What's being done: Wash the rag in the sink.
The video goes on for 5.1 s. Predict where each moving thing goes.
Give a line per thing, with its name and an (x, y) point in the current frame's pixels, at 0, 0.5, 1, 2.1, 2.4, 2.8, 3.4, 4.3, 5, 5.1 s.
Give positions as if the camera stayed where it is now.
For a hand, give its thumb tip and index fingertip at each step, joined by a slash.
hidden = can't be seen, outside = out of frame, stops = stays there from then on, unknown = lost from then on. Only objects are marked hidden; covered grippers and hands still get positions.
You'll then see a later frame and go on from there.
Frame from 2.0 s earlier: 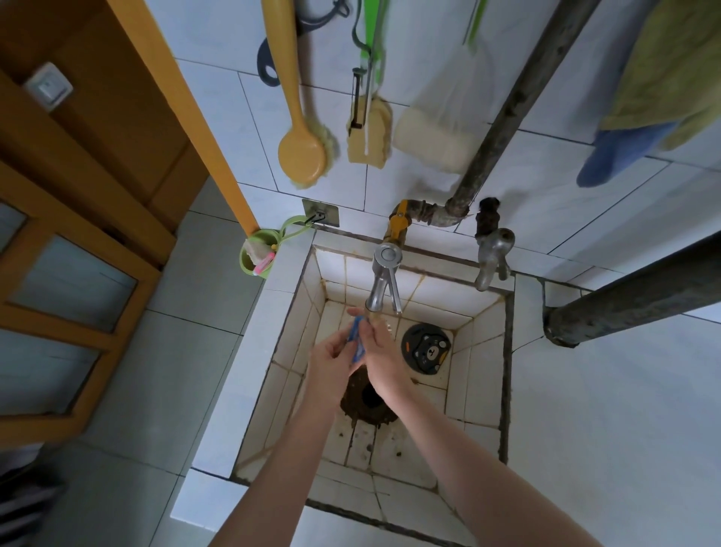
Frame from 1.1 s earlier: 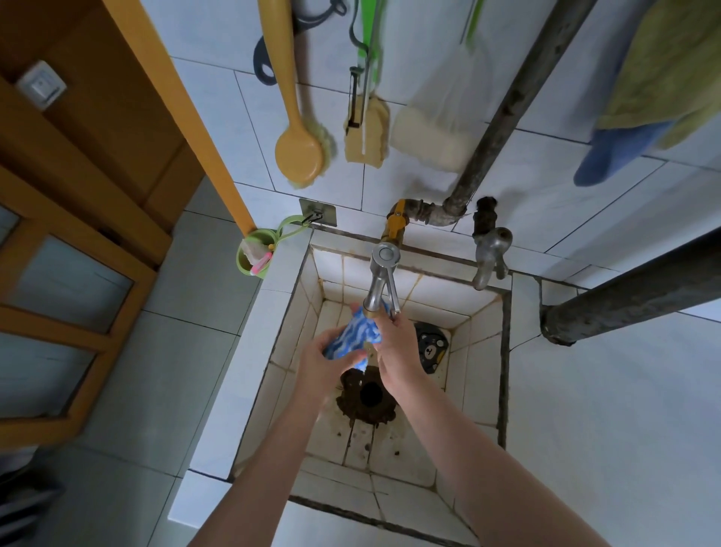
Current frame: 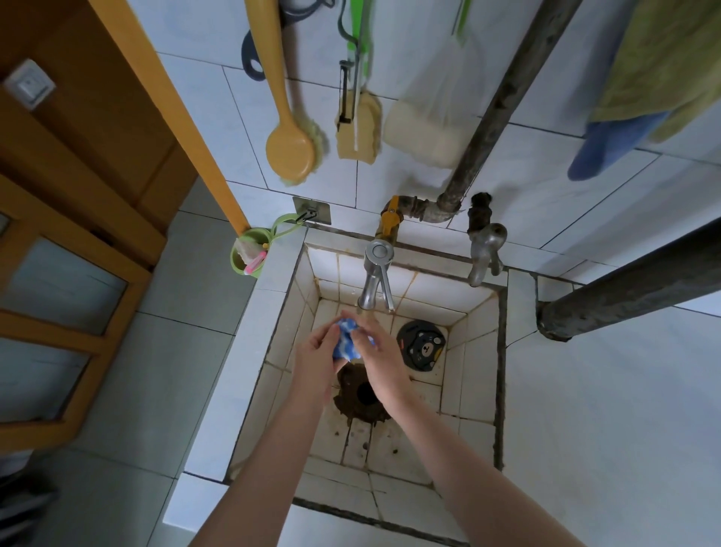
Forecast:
blue and white patterned rag: (347, 339) (347, 337) (349, 344) (348, 337) (350, 334) (350, 338) (362, 329) (363, 335) (363, 331) (351, 332)
right hand: (350, 328)/(341, 317) (351, 322)/(337, 315) (350, 320)/(341, 315) (351, 308)/(339, 307) (361, 306)/(358, 315) (361, 315)/(351, 324) (384, 297)/(371, 297) (373, 310)/(363, 316) (371, 314)/(365, 314) (364, 316)/(359, 318)

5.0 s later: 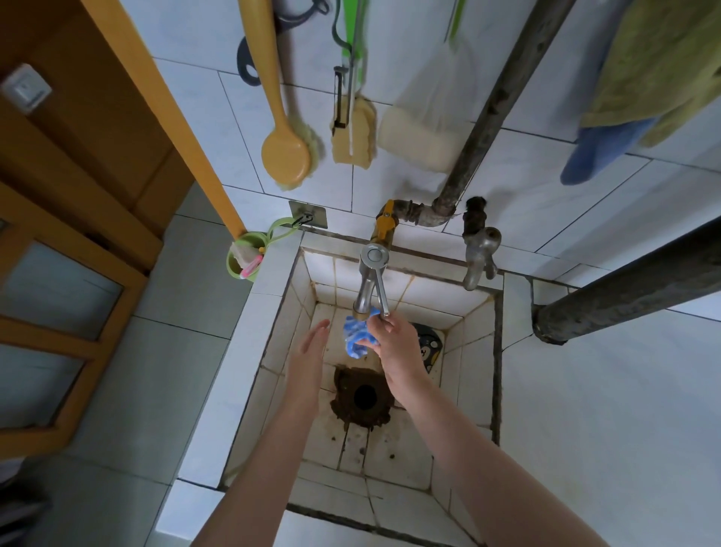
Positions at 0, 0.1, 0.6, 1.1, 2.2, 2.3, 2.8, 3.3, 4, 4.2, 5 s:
blue and white patterned rag: (359, 335) (347, 336) (356, 343) (347, 344) (350, 337) (353, 339) (351, 330) (349, 339) (344, 344) (347, 344) (353, 335)
left hand: (325, 328)/(332, 317) (328, 328)/(336, 326) (347, 344)/(357, 337) (346, 345)/(350, 329) (346, 344)/(349, 327) (346, 344)/(348, 328) (339, 339)/(342, 324) (347, 342)/(349, 324) (342, 344)/(341, 326) (353, 349)/(350, 328) (347, 330)/(346, 316)
right hand: (367, 318)/(361, 318) (360, 320)/(354, 321) (352, 320)/(353, 311) (349, 320)/(337, 322) (356, 319)/(343, 323) (365, 314)/(357, 315) (354, 317)/(347, 326) (354, 322)/(345, 326) (349, 328)/(338, 322) (353, 324)/(339, 321) (362, 322)/(352, 317)

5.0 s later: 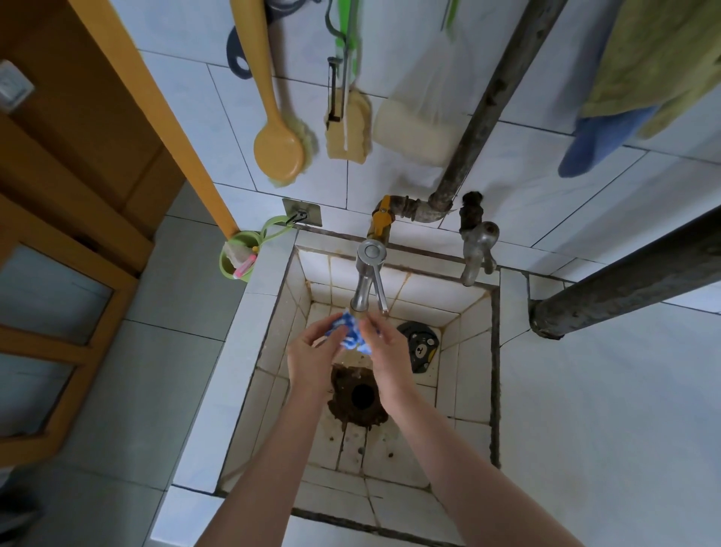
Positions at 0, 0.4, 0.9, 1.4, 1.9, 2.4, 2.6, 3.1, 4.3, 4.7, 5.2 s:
blue and white patterned rag: (350, 334) (361, 337) (360, 336) (344, 335) (334, 339) (332, 359) (332, 365) (347, 385) hidden hidden hidden
left hand: (344, 329)/(343, 315) (348, 334)/(349, 321) (347, 337)/(348, 322) (339, 323)/(348, 315) (332, 331)/(338, 318) (345, 343)/(346, 335) (373, 364)/(360, 366) (373, 378)/(381, 374) (398, 335)/(379, 385) (402, 344)/(382, 397) (405, 349)/(382, 391)
right hand: (359, 320)/(349, 315) (373, 315)/(368, 313) (361, 326)/(357, 319) (380, 321)/(369, 313) (396, 315)/(380, 309) (397, 330)/(362, 306) (428, 360)/(407, 349) (475, 429)/(457, 426) (446, 390)/(434, 381) (447, 394)/(434, 384) (454, 392)/(439, 383)

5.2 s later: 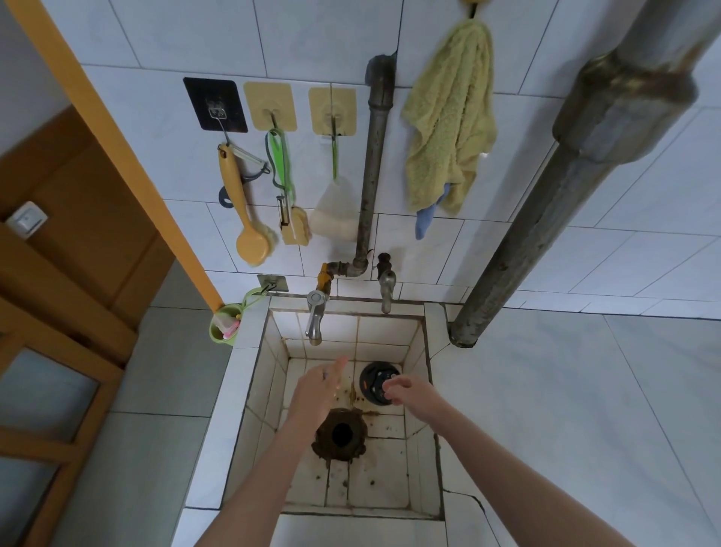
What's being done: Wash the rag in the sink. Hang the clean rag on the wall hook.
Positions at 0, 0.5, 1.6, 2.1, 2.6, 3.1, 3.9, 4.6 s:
blue and white patterned rag: hidden hidden (339, 397) (363, 375) (374, 376) (381, 364) (635, 287) outside
left hand: (345, 356)/(335, 388) (342, 357)/(335, 392) (350, 360)/(348, 386) (358, 375)/(355, 353) (362, 360)/(360, 351) (370, 372)/(361, 358) (633, 294)/(622, 287) outside
right hand: (389, 388)/(381, 386) (388, 394)/(380, 390) (373, 388)/(365, 380) (369, 377)/(373, 368) (374, 362)/(372, 363) (393, 370)/(398, 359) (645, 294)/(643, 283) outside

